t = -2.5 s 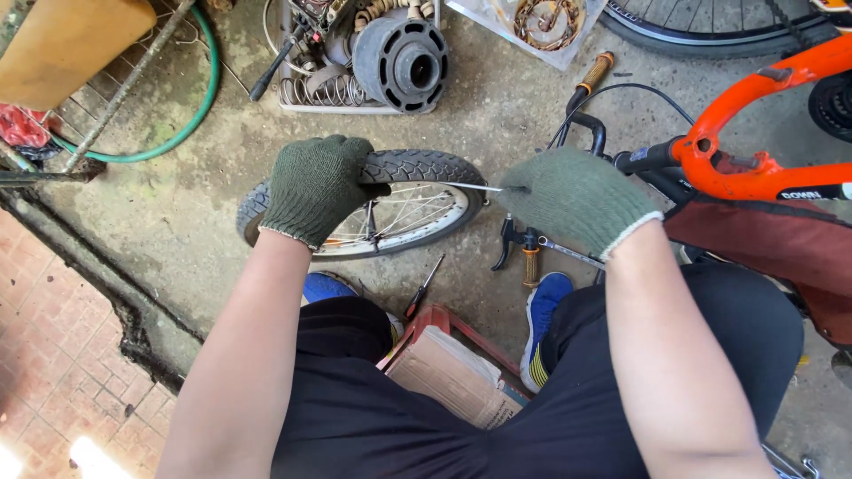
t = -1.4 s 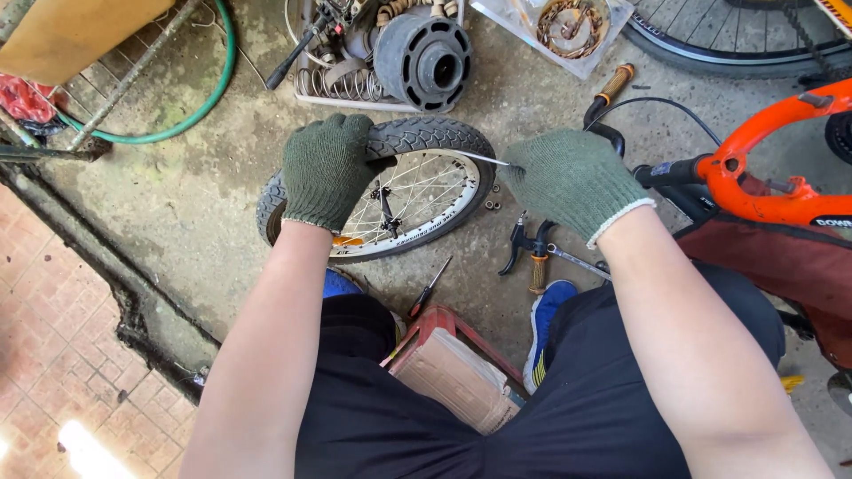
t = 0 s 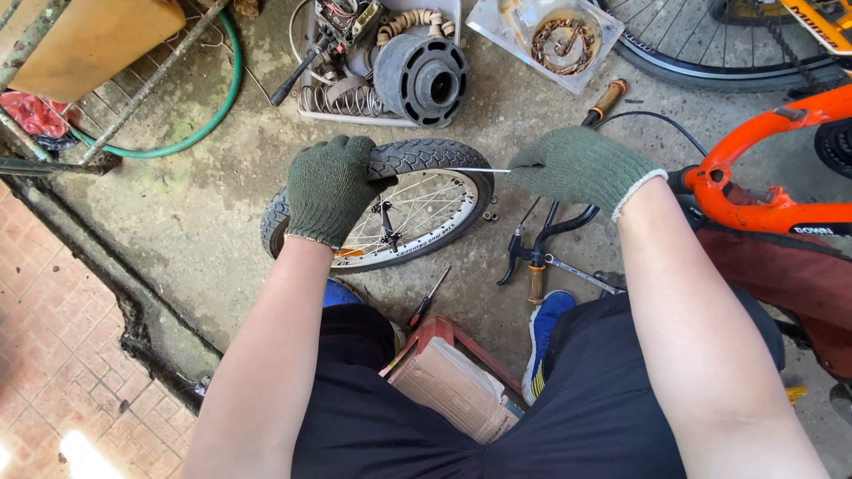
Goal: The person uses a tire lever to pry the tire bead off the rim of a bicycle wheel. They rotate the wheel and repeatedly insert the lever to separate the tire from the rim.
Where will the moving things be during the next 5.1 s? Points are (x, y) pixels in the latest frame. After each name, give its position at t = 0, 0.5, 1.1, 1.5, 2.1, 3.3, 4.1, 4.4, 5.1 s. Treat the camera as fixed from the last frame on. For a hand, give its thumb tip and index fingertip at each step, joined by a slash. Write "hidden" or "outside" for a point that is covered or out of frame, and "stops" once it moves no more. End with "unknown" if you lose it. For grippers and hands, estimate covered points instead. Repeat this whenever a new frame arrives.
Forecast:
thin metal tire lever tool with dark handle: (490, 170) (502, 178) (462, 208) (443, 209) (439, 227) (471, 254) (498, 186) (495, 168) (478, 187)
left hand: (385, 181)/(366, 158) (384, 187)/(365, 163) (392, 185)/(368, 163) (394, 181)/(370, 157) (410, 196)/(413, 154) (399, 153)/(393, 146) (399, 156)/(392, 150) (395, 156)/(393, 153) (383, 159)/(378, 151)
right hand: (520, 175)/(518, 166) (527, 184)/(520, 171) (466, 234)/(473, 228) (432, 243)/(449, 211) (425, 249)/(436, 235) (463, 278)/(469, 264) (518, 191)/(521, 194) (516, 170)/(523, 173) (486, 194)/(497, 203)

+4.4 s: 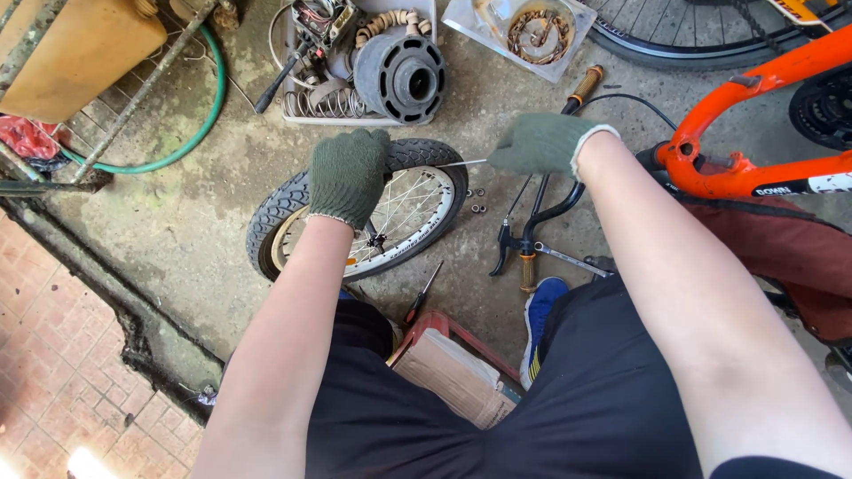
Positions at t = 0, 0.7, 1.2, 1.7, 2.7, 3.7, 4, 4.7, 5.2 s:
thin metal tire lever tool with dark handle: (477, 161) (461, 181) (479, 167) (478, 172) (477, 182) (448, 206) (439, 204) (431, 221) (414, 218)
left hand: (377, 155)/(374, 152) (365, 159)/(359, 151) (375, 177)/(365, 171) (379, 190)/(368, 183) (373, 194)/(362, 178) (371, 188)/(360, 167) (370, 184)/(356, 162) (391, 192)/(375, 159) (388, 159)/(392, 146)
right hand: (496, 161)/(505, 165) (469, 188)/(481, 196) (493, 168)/(513, 180) (498, 173)/(498, 166) (491, 187)/(499, 190) (453, 214)/(465, 227) (438, 217)/(452, 221) (425, 247)/(433, 239) (398, 240)/(399, 230)

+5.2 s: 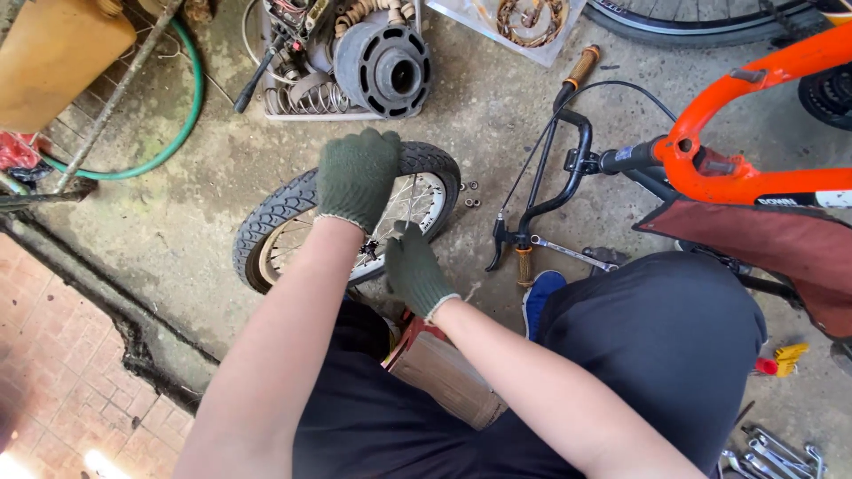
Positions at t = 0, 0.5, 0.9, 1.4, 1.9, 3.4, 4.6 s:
small bicycle wheel with black tire and white rim: (350, 220) (346, 217) (335, 215) (344, 223) (331, 234) (324, 242) (326, 242)
thin metal tire lever tool with dark handle: (407, 217) (408, 220) (408, 225) (429, 259) (453, 236) (436, 215) (434, 213)
left hand: (376, 157)/(379, 143) (392, 166)/(375, 149) (387, 157)/(381, 146) (403, 171)/(401, 172) (378, 185)/(371, 176) (366, 201)/(350, 191) (370, 209)/(345, 192)
right hand: (391, 241)/(392, 229) (398, 238)/(401, 234) (413, 263)/(413, 235) (435, 291)/(438, 274) (458, 250)/(471, 260) (461, 227)/(461, 221) (462, 228)/(465, 225)

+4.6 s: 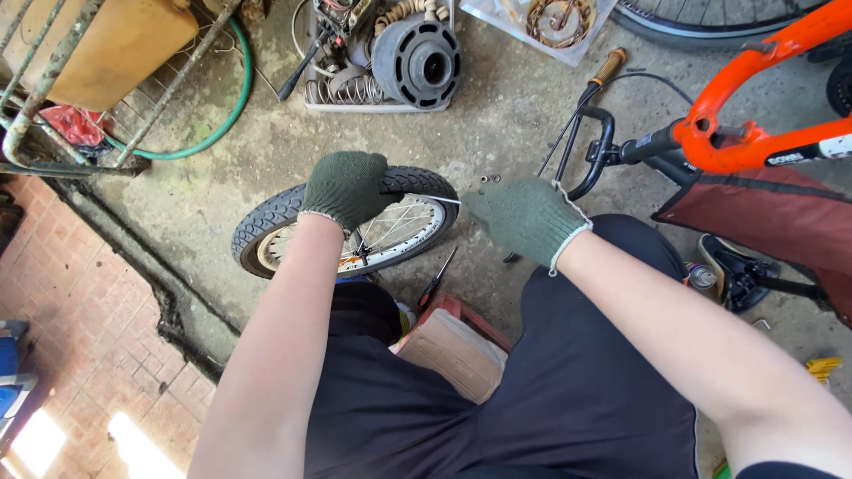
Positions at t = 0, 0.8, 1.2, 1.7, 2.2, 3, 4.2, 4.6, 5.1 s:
thin metal tire lever tool with dark handle: (453, 201) (446, 205) (454, 216) (455, 210) (453, 204) (455, 193) (396, 227) (390, 242) (457, 212)
left hand: (392, 196)/(370, 179) (397, 205)/(372, 184) (404, 202)/(380, 181) (404, 197)/(378, 181) (404, 196)/(378, 182) (407, 194)/(382, 180) (381, 169)/(377, 162) (379, 168)/(373, 162) (378, 161)/(369, 158)
right hand: (479, 216)/(482, 214) (463, 208)/(482, 203) (468, 234)/(473, 222) (471, 227)/(475, 214) (479, 223)/(471, 202) (464, 195)/(474, 196) (377, 261)/(390, 237) (369, 273)/(381, 259) (477, 228)/(485, 218)

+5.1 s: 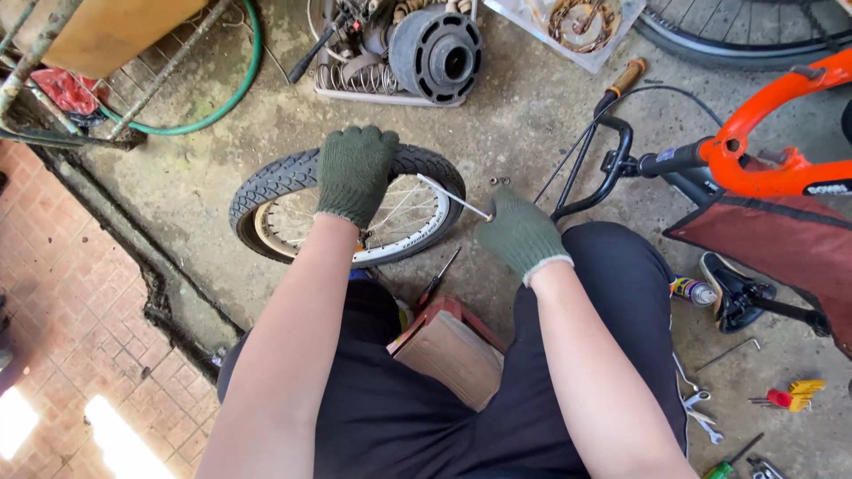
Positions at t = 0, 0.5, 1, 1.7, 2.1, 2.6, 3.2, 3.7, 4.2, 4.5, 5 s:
small bicycle wheel with black tire and white rim: (347, 208) (350, 207) (366, 200) (401, 228) (408, 239) (392, 247) (392, 203) (382, 184) (380, 179) (396, 176) (396, 185)
thin metal tire lever tool with dark handle: (469, 206) (420, 142) (436, 138) (479, 105) (417, 169) (378, 193) (376, 168) (365, 160) (379, 158) (402, 152) (408, 150)
left hand: (392, 147)/(383, 144) (410, 166)/(410, 153) (335, 159)/(328, 156) (421, 214)/(409, 209) (395, 217)/(387, 198) (415, 226)/(353, 207) (410, 207)/(347, 185) (373, 169)/(323, 165) (367, 168)/(332, 153) (399, 167)/(359, 153) (415, 184)/(365, 161)
right hand: (488, 224)/(497, 215) (434, 185)/(432, 161) (442, 165)/(450, 161) (455, 165)/(462, 160) (423, 205)/(423, 200) (397, 222)/(385, 229) (383, 198)/(375, 185) (375, 185)/(378, 184) (385, 184)/(405, 190) (410, 175)/(425, 181) (414, 180)/(430, 193)

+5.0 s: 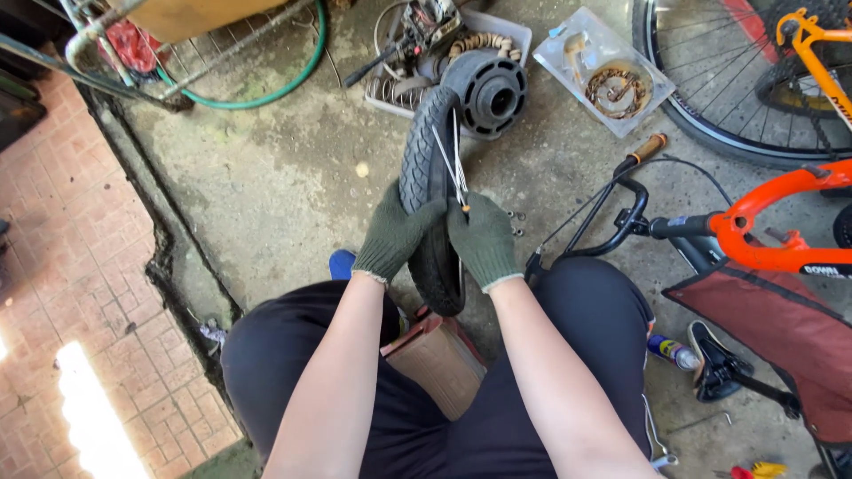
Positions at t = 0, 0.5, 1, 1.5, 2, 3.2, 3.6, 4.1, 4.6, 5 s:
small bicycle wheel with black tire and white rim: (434, 201) (431, 199) (432, 198) (443, 195) (451, 204) (462, 206) (459, 215) (442, 229) (441, 223) (429, 215)
thin metal tire lever tool with dark handle: (453, 174) (446, 168) (444, 169) (470, 161) (470, 179) (497, 183) (523, 180) (491, 193) (479, 180) (593, 209)
left hand: (455, 203)/(411, 174) (428, 170)/(388, 150) (418, 171)/(389, 150) (456, 153)/(418, 141) (470, 179)/(446, 187) (443, 173)/(461, 196) (420, 157)/(448, 153) (453, 216)/(441, 198) (445, 215)/(451, 152) (438, 188)/(428, 159)
right hand: (451, 202)/(461, 217) (437, 190)/(441, 186) (433, 195)/(441, 176) (453, 185)/(457, 181) (457, 202)/(462, 193) (477, 212)/(480, 203) (516, 221)/(519, 200) (491, 237)/(499, 197) (478, 220)/(489, 179) (580, 235)/(588, 231)

